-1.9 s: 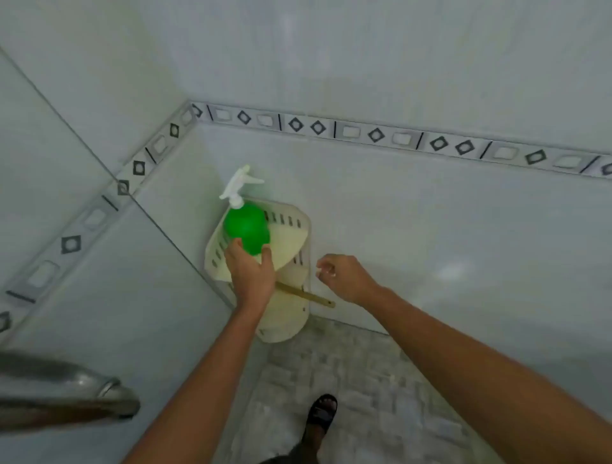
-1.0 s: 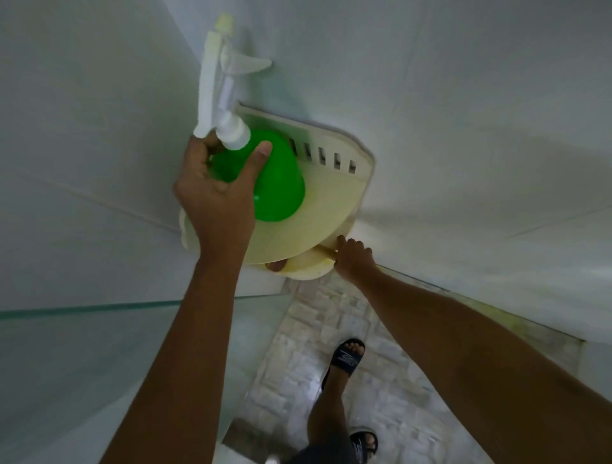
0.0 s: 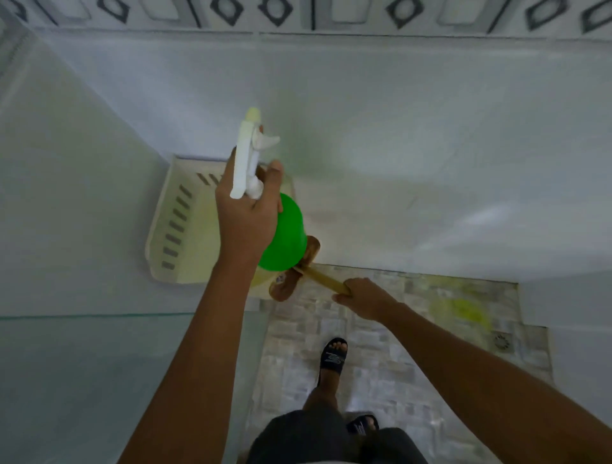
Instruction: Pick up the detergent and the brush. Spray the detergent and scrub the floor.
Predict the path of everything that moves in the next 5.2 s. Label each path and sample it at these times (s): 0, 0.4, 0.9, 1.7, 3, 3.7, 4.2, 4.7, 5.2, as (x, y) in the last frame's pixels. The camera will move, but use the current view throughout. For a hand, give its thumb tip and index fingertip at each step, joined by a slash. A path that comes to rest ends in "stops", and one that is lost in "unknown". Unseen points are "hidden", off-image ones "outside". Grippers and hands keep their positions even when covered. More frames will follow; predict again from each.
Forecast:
green spray bottle with white trigger: (278, 223) (417, 302) (442, 323) (412, 300) (408, 303) (406, 297) (404, 297) (394, 300) (390, 297)
wooden-handled scrub brush: (318, 276) (444, 317) (533, 373) (457, 336) (445, 338) (459, 307) (446, 327) (442, 335) (446, 305)
left hand: (273, 163)/(273, 153) (452, 231)/(446, 214) (481, 288)/(477, 289) (440, 304)/(432, 295) (436, 304)/(424, 295) (435, 295)/(426, 288) (430, 294)/(427, 287) (419, 293)/(411, 291) (415, 292)/(408, 286)
right hand: (334, 296)/(346, 301) (444, 347)/(461, 366) (515, 376)/(519, 392) (449, 341)/(447, 349) (439, 342)/(438, 352) (457, 313)/(454, 316) (446, 334)/(443, 342) (441, 342)/(441, 351) (445, 309)/(443, 315)

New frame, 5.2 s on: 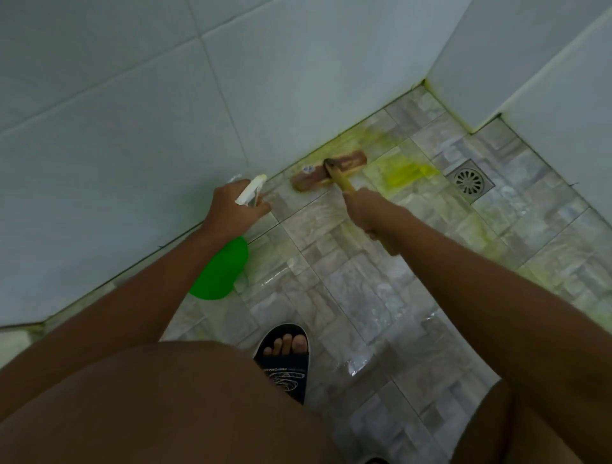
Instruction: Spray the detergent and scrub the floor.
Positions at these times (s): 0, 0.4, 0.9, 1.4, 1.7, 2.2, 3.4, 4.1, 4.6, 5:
green spray bottle with white trigger: (226, 258) (218, 264) (245, 244) (249, 236) (251, 236) (245, 233) (237, 244) (220, 261) (218, 260) (268, 230)
wooden-handled scrub brush: (342, 183) (325, 210) (390, 158) (383, 137) (419, 130) (398, 129) (347, 159) (322, 213) (311, 183) (420, 208)
left hand: (270, 205)/(254, 206) (264, 210)/(246, 210) (290, 192)/(272, 192) (296, 184)/(280, 186) (297, 180)/(278, 187) (290, 178)/(268, 184) (281, 190)/(267, 188) (260, 204)/(241, 199) (259, 205)/(239, 201) (326, 190)/(303, 187)
right hand: (345, 192)/(352, 206) (333, 221)/(343, 235) (397, 166)/(410, 183) (394, 147)/(400, 163) (422, 136)/(436, 158) (400, 135)/(414, 156) (359, 169)/(368, 184) (328, 225)/(341, 239) (319, 194)/(330, 208) (421, 218)/(430, 238)

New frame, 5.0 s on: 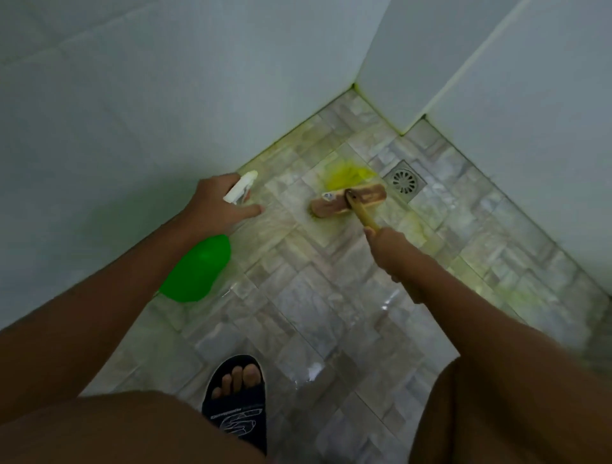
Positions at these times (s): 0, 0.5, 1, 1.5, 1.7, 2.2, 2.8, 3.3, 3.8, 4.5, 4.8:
green spray bottle with white trigger: (204, 257) (259, 219) (255, 222) (259, 221) (262, 221) (266, 219) (253, 206) (247, 208) (251, 209) (251, 207) (247, 204)
wooden-handled scrub brush: (363, 215) (371, 221) (378, 239) (378, 224) (377, 231) (376, 234) (369, 208) (360, 143) (369, 128) (365, 115) (410, 156)
left hand: (265, 208)/(241, 205) (321, 187)/(300, 182) (318, 196)/(300, 191) (323, 195)/(306, 192) (324, 194)/(313, 193) (335, 191)/(316, 189) (303, 157)/(284, 154) (299, 155)/(275, 154) (304, 159)/(281, 155) (303, 150)/(275, 154) (297, 146)/(275, 149)
right hand: (365, 226)/(376, 244) (373, 233)/(378, 253) (380, 252)/(387, 272) (380, 236)/(387, 256) (378, 244)/(385, 264) (376, 247)/(382, 268) (372, 225)/(376, 242) (361, 153)/(365, 171) (369, 140)/(374, 155) (368, 125)/(378, 137) (418, 164)/(440, 179)

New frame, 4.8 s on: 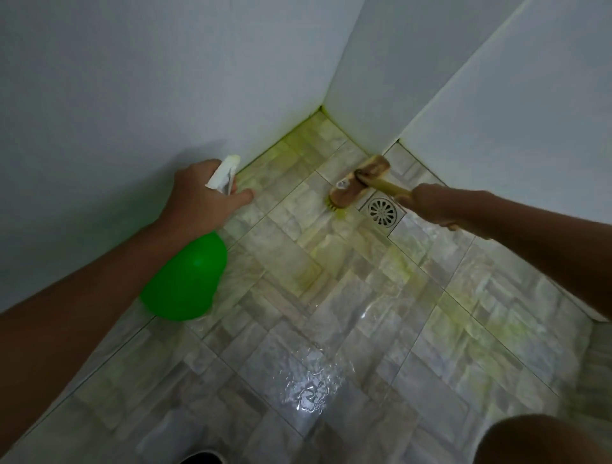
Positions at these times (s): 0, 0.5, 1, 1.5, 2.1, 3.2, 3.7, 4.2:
green spray bottle with white trigger: (191, 264) (199, 268) (190, 284) (159, 293) (159, 280) (151, 303) (97, 364) (75, 394)
wooden-handled scrub brush: (384, 187) (345, 172) (323, 157) (302, 241) (295, 243) (308, 158) (278, 236) (298, 324)
left hand: (252, 188)/(225, 192) (258, 196)/(234, 200) (257, 215)/(223, 216) (228, 218)/(197, 217) (221, 198)/(200, 207) (222, 234)/(197, 229) (177, 267)/(133, 285) (164, 304)/(135, 300)
right hand: (393, 196)/(418, 211) (353, 187)/(375, 201) (327, 168)/(346, 177) (313, 262)/(323, 261) (305, 256)/(322, 263) (313, 166)/(328, 185) (284, 249)/(300, 253) (308, 345)/(328, 347)

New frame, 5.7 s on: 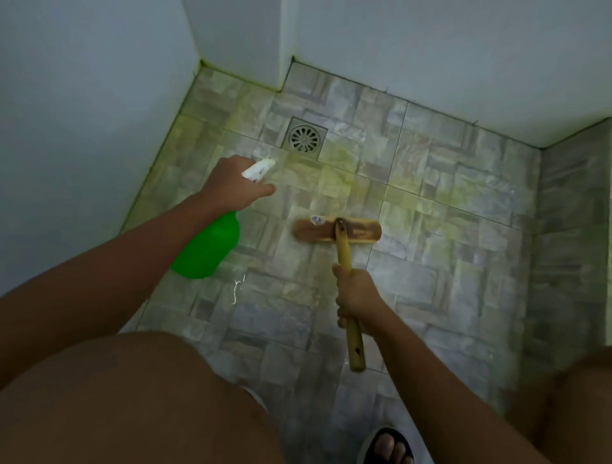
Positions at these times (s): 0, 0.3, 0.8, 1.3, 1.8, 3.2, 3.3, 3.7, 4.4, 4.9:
green spray bottle with white trigger: (213, 235) (211, 232) (211, 213) (228, 198) (244, 200) (362, 235) (362, 233) (370, 232) (367, 228) (363, 200)
wooden-handled scrub brush: (344, 255) (330, 202) (341, 193) (355, 188) (352, 258) (458, 309) (457, 308) (457, 311) (457, 309) (489, 185)
left hand: (276, 190)/(252, 189) (282, 197)/(261, 190) (280, 179)/(273, 175) (296, 168)/(289, 159) (310, 178)/(296, 172) (444, 249)/(419, 233) (442, 243)/(422, 232) (446, 238)/(421, 223) (435, 222)/(420, 212) (427, 171)/(410, 169)
right hand: (335, 266)/(330, 281) (324, 215)/(321, 228) (333, 202)/(330, 220) (351, 196)/(350, 215) (348, 266)/(347, 291) (452, 314)/(445, 339) (451, 313)/(442, 335) (453, 317)/(447, 335) (454, 314)/(439, 338) (486, 206)/(473, 203)

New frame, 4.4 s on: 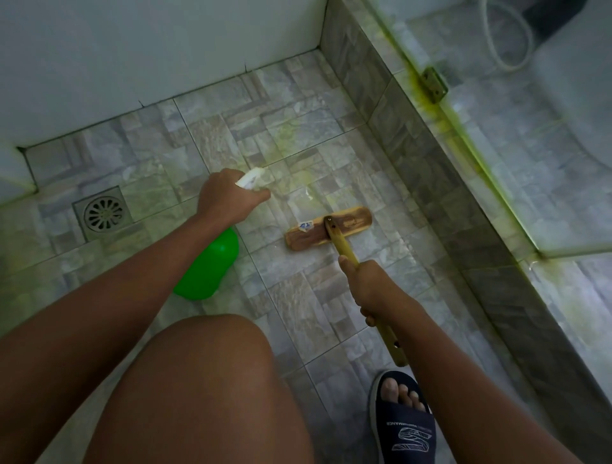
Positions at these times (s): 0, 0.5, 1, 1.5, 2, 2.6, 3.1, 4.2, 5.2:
green spray bottle with white trigger: (213, 253) (185, 234) (182, 234) (185, 244) (166, 281) (157, 284) (143, 274) (133, 258) (195, 217)
wooden-handled scrub brush: (342, 247) (283, 123) (292, 174) (303, 184) (279, 235) (277, 238) (276, 241) (203, 122) (311, 183)
left hand: (267, 192)/(242, 200) (215, 160)/(199, 171) (211, 156)/(195, 168) (224, 175)/(201, 181) (215, 213)/(201, 220) (203, 219)/(195, 222) (177, 191)/(153, 207) (121, 171)/(116, 191) (239, 153)/(211, 158)
right hand: (341, 255)/(351, 282) (296, 142)/(289, 145) (292, 186)/(305, 202) (309, 207)/(310, 215) (277, 242)/(291, 258) (275, 244)/(289, 259) (272, 246)/(287, 263) (219, 141)/(218, 149) (312, 187)/(323, 210)

